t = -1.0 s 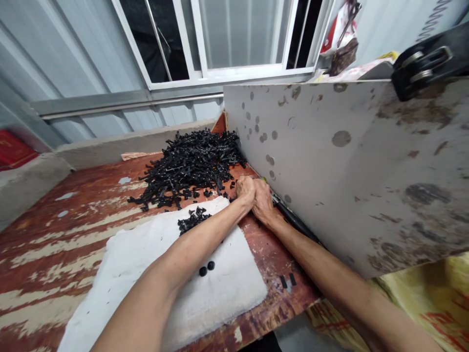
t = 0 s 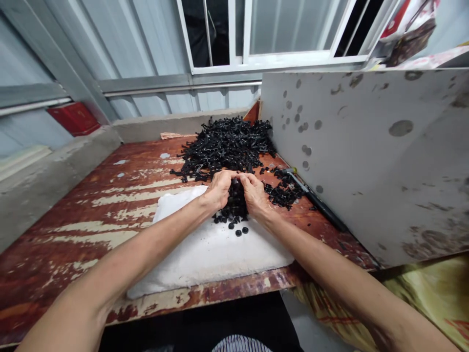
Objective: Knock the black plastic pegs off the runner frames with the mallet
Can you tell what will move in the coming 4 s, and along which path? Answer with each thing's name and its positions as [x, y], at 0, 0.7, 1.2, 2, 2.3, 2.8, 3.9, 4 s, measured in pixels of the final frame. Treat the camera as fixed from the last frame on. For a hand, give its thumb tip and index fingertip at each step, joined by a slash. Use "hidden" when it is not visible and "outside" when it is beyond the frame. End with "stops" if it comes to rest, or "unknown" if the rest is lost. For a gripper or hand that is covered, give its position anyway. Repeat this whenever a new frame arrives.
small mallet with black handle and yellow tip: [312, 196] [312, 196] [301, 185] [262, 194] [272, 193] [274, 192] stops
handful of black plastic pegs: [235, 198] [237, 206] [236, 205] [228, 211] [237, 209] [232, 210] stops
right hand: [238, 172]/[238, 168] [288, 194]/[277, 188] [297, 198]/[299, 190] [252, 180]/[258, 186] [256, 180]/[259, 184] [261, 180]/[261, 184] [262, 184]/[265, 185] [263, 184]/[265, 186]

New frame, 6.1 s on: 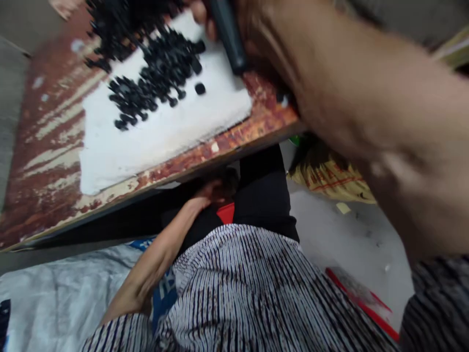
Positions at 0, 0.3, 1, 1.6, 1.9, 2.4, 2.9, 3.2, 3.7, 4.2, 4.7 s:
handful of black plastic pegs: [156, 76] [156, 76] [162, 79] [147, 78] [164, 83] [162, 80] [166, 93] [176, 97] [183, 100] [157, 84] [184, 83]
left hand: [225, 181]/[227, 181] [219, 217]/[233, 209] [185, 69]/[182, 49] [115, 107]/[97, 50] [163, 120]/[169, 83] [132, 92]/[126, 60] [183, 126]/[180, 77] [179, 61]/[172, 14] [189, 49]/[181, 13] [64, 14]/[118, 25] [161, 78]/[162, 61]

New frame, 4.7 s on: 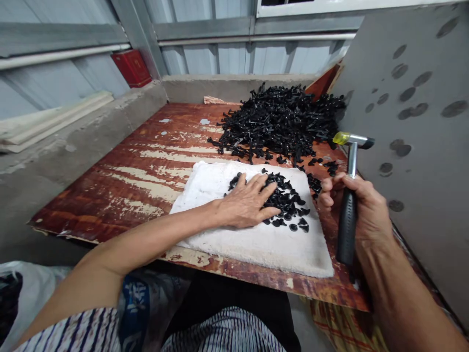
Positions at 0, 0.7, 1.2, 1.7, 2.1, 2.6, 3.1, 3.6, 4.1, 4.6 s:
small mallet with black handle and yellow tip: [350, 198] [348, 199] [339, 198] [338, 199] [339, 199] [336, 201] stops
handful of black plastic pegs: [277, 199] [272, 201] stops
left hand: [279, 208]/[273, 183] [237, 209]/[236, 185] [221, 212]/[220, 187] [220, 224]/[218, 193] [263, 243]/[260, 201] [227, 235]/[229, 196] [211, 219]/[208, 189] [198, 224]/[203, 199] [208, 244]/[213, 210] [205, 243]/[206, 208]
right hand: [340, 181]/[338, 183] [337, 183]/[336, 182] [328, 185]/[328, 186] [327, 185]/[327, 186] [326, 185]/[327, 185] [322, 187]/[324, 187] [318, 188]/[320, 187] stops

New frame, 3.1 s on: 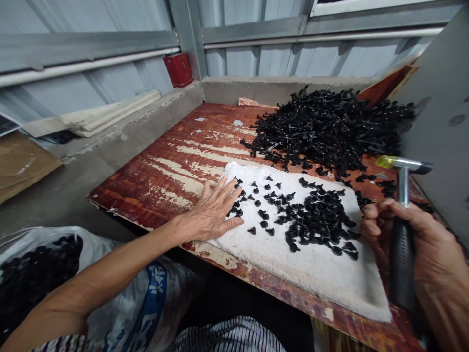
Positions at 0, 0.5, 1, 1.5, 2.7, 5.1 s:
left hand: [245, 221]/[241, 190] [231, 224]/[235, 199] [241, 247]/[246, 212] [238, 244]/[238, 209] [236, 227]/[245, 217] [220, 191]/[230, 188]

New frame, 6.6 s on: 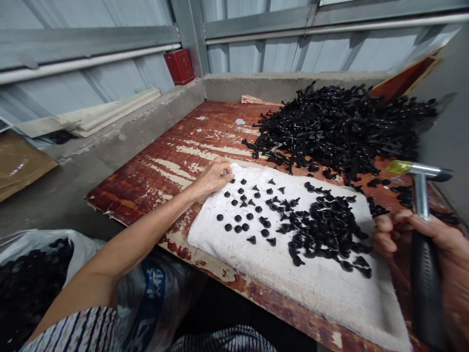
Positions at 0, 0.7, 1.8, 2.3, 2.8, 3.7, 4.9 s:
small mallet with black handle and yellow tip: [424, 244] [468, 253] [460, 252] [456, 252] [450, 250] [468, 254] outside
black plastic runner frame: hidden hidden hidden hidden hidden [337, 152] [420, 206]
left hand: [231, 177]/[230, 179] [272, 178]/[269, 177] [244, 192]/[242, 191] [243, 201]/[244, 207] [247, 188]/[245, 193] [365, 130]/[353, 124] [393, 207]/[391, 178]
right hand: [400, 222]/[401, 220] [448, 217]/[437, 220] [436, 221]/[425, 217] [429, 222]/[428, 220] [434, 219]/[421, 219] [465, 214]/[444, 213] outside

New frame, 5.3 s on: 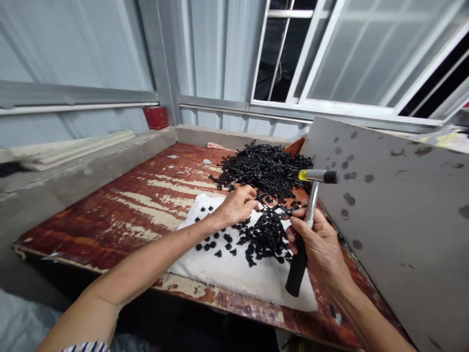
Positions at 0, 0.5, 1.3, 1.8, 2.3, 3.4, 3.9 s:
small mallet with black handle and yellow tip: [305, 233] [268, 213] [261, 220] [255, 196] [215, 229] [244, 288] [234, 282]
black plastic runner frame: [271, 208] [236, 205] [225, 218] [209, 226] [202, 241] [186, 266] [186, 265]
left hand: [255, 204]/[256, 201] [222, 205]/[231, 198] [216, 224]/[225, 214] [217, 221]/[213, 223] [210, 234]/[210, 239] [197, 251]/[185, 258] [197, 251]/[187, 259]
right hand: [288, 215]/[296, 215] [254, 206]/[258, 206] [243, 211]/[251, 205] [238, 189]/[241, 187] [202, 228]/[200, 228] [232, 267]/[239, 277] [226, 276]/[226, 271]

